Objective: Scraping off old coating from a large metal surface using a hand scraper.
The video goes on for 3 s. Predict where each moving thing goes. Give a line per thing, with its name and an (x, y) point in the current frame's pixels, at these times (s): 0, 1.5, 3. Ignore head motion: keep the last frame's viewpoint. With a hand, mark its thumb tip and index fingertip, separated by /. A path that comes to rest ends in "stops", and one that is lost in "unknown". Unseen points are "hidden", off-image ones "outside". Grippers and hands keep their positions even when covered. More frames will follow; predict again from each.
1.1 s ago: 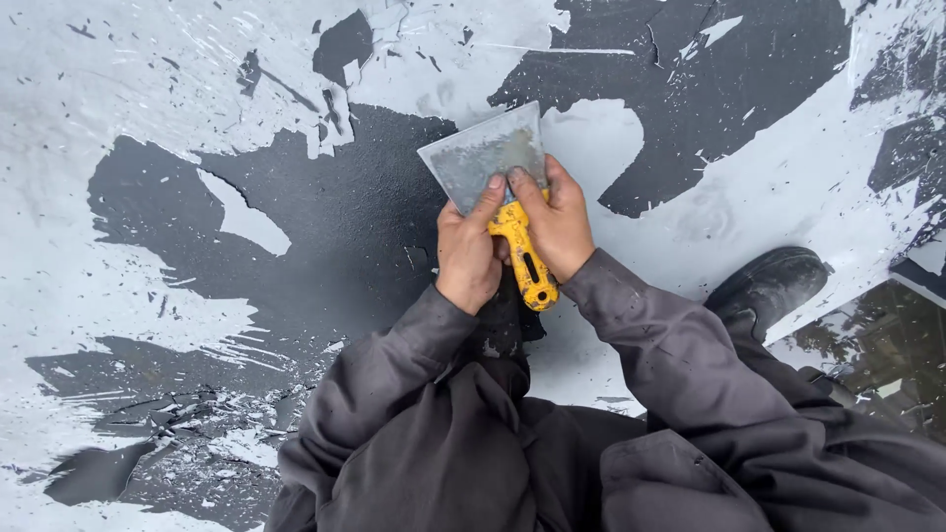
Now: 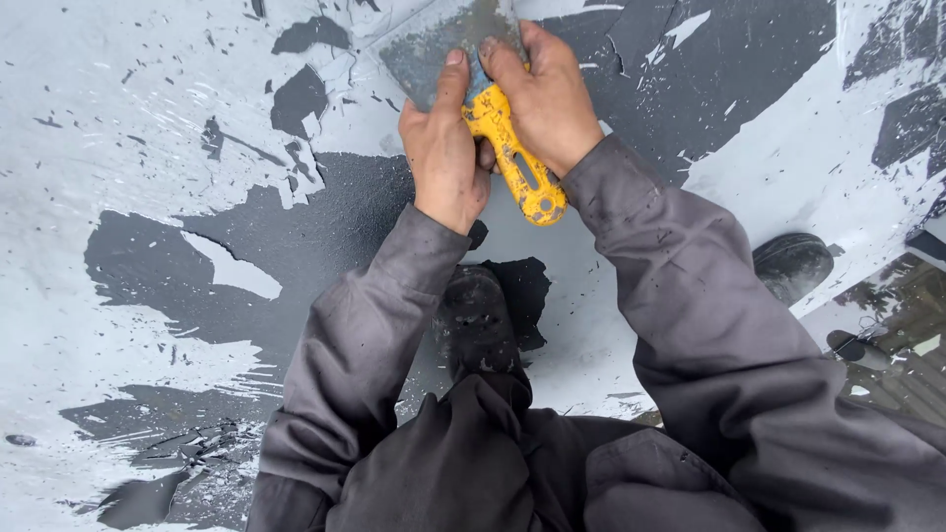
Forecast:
wide metal scraper with yellow handle: (476, 92) (550, 200) (544, 165)
left hand: (456, 61)/(462, 83) (505, 174)/(526, 166) (493, 151)/(513, 144)
right hand: (491, 54)/(484, 53) (542, 182)/(548, 155) (555, 191)/(565, 165)

